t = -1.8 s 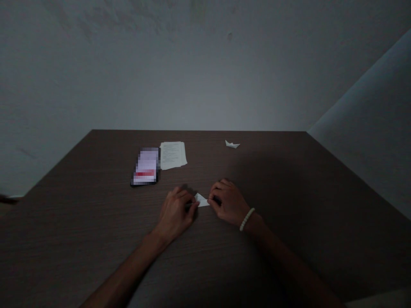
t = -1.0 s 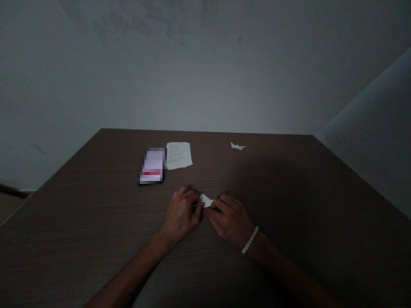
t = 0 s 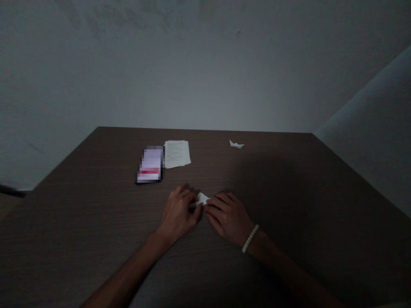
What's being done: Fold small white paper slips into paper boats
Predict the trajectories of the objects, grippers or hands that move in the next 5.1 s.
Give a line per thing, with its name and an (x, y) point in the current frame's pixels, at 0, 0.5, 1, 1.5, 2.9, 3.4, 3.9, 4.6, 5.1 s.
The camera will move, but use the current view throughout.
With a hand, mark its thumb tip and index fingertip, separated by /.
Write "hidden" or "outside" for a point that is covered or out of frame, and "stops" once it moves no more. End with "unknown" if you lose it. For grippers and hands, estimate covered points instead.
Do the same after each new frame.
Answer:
left hand: (199, 204)/(197, 206) (195, 204)/(195, 204) (186, 204)/(184, 209) (186, 203)/(191, 202) (196, 215)/(196, 217) (198, 211)/(203, 207) (197, 210)/(200, 209) (200, 206)/(200, 206) (199, 204)/(201, 197)
right hand: (207, 215)/(204, 210) (208, 215)/(203, 209) (207, 214)/(202, 208) (209, 208)/(205, 203) (214, 204)/(210, 203) (213, 208)/(208, 204) (216, 206)/(212, 204) (215, 200)/(215, 194) (213, 202)/(214, 202)

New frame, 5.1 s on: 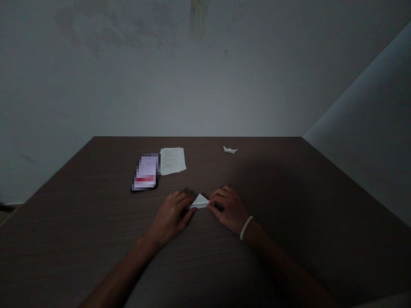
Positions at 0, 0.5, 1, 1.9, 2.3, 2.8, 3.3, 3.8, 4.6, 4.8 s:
left hand: (195, 208)/(196, 202) (194, 209)/(196, 209) (196, 209)/(197, 209) (192, 211)/(195, 211) (193, 212)/(195, 211) (193, 209)/(194, 212) (194, 207)/(196, 209) (190, 205)/(193, 208) stops
right hand: (208, 206)/(210, 207) (208, 206)/(209, 204) (205, 207)/(205, 208) (218, 206)/(209, 204) (211, 212)/(203, 207) (206, 215)/(201, 214) (208, 216)/(197, 216) (209, 219)/(197, 214) stops

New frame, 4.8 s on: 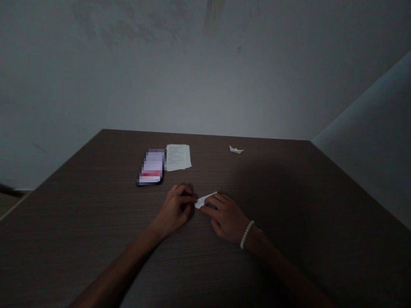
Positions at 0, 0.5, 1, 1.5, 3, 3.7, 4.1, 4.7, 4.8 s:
left hand: (191, 203)/(198, 204) (196, 204)/(197, 203) (192, 203)/(197, 204) (195, 205)/(197, 198) (203, 219)/(206, 211) (204, 217)/(204, 215) (205, 220)/(207, 215) (206, 223)/(209, 218) (206, 224)/(209, 219)
right hand: (212, 219)/(199, 211) (213, 219)/(200, 214) (212, 219)/(200, 213) (211, 217)/(200, 213) (217, 204)/(212, 198) (217, 208)/(214, 209) stops

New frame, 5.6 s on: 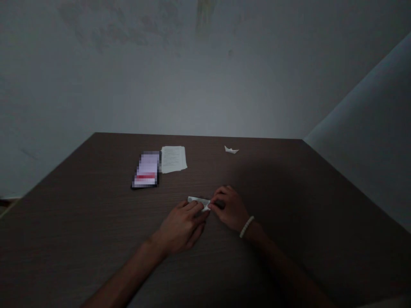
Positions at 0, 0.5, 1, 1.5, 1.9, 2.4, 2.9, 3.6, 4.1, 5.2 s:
left hand: (202, 225)/(210, 216) (204, 224)/(211, 213) (204, 225)/(211, 214) (204, 225)/(211, 215) (204, 226)/(210, 215) (203, 224)/(210, 215) (194, 212)/(205, 206) (194, 206)/(198, 203) (194, 207)/(198, 210) (197, 215)/(203, 210)
right hand: (210, 206)/(211, 206) (215, 202)/(215, 203) (212, 206)/(213, 206) (214, 203)/(213, 204) (211, 207)/(212, 203) (215, 202)/(213, 202) (212, 205)/(210, 195) (207, 206)/(208, 204) (204, 206)/(205, 206) (205, 206)/(204, 206)

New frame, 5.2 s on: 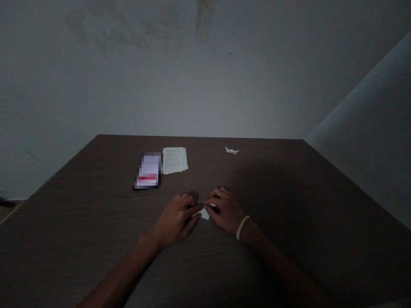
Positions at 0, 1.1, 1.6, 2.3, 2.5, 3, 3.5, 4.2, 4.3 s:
small white folded paper slip: (204, 212) (206, 211) (205, 210) (205, 211) (205, 212) (205, 213) (205, 209) (203, 204) (203, 203)
left hand: (198, 216)/(204, 210) (199, 220)/(201, 218) (199, 215)/(193, 217) (199, 213)/(197, 212) (198, 212)/(196, 213) (197, 214)/(199, 212) (197, 210)/(200, 210) (192, 210)/(197, 209) (192, 208)/(196, 206)
right hand: (206, 206)/(205, 207) (215, 200)/(215, 201) (215, 199)/(214, 201) (207, 212)/(208, 205) (207, 213)/(209, 206) (207, 214)/(210, 207) (207, 207)/(209, 208) (212, 206)/(210, 210) (213, 207)/(209, 210)

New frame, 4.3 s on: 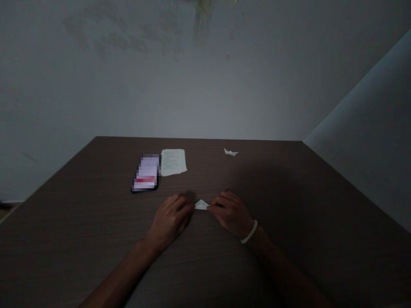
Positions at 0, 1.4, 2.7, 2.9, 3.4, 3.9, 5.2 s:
left hand: (190, 210)/(195, 208) (192, 209)/(197, 206) (192, 210)/(193, 215) (190, 214)/(196, 216) (192, 215)/(196, 218) (192, 215)/(195, 215) (191, 217)/(190, 221)
right hand: (212, 209)/(208, 212) (205, 218)/(198, 214) (205, 217)/(196, 211) (204, 216)/(196, 211) (203, 216)/(197, 211) (203, 216)/(195, 211) (195, 207)/(195, 208)

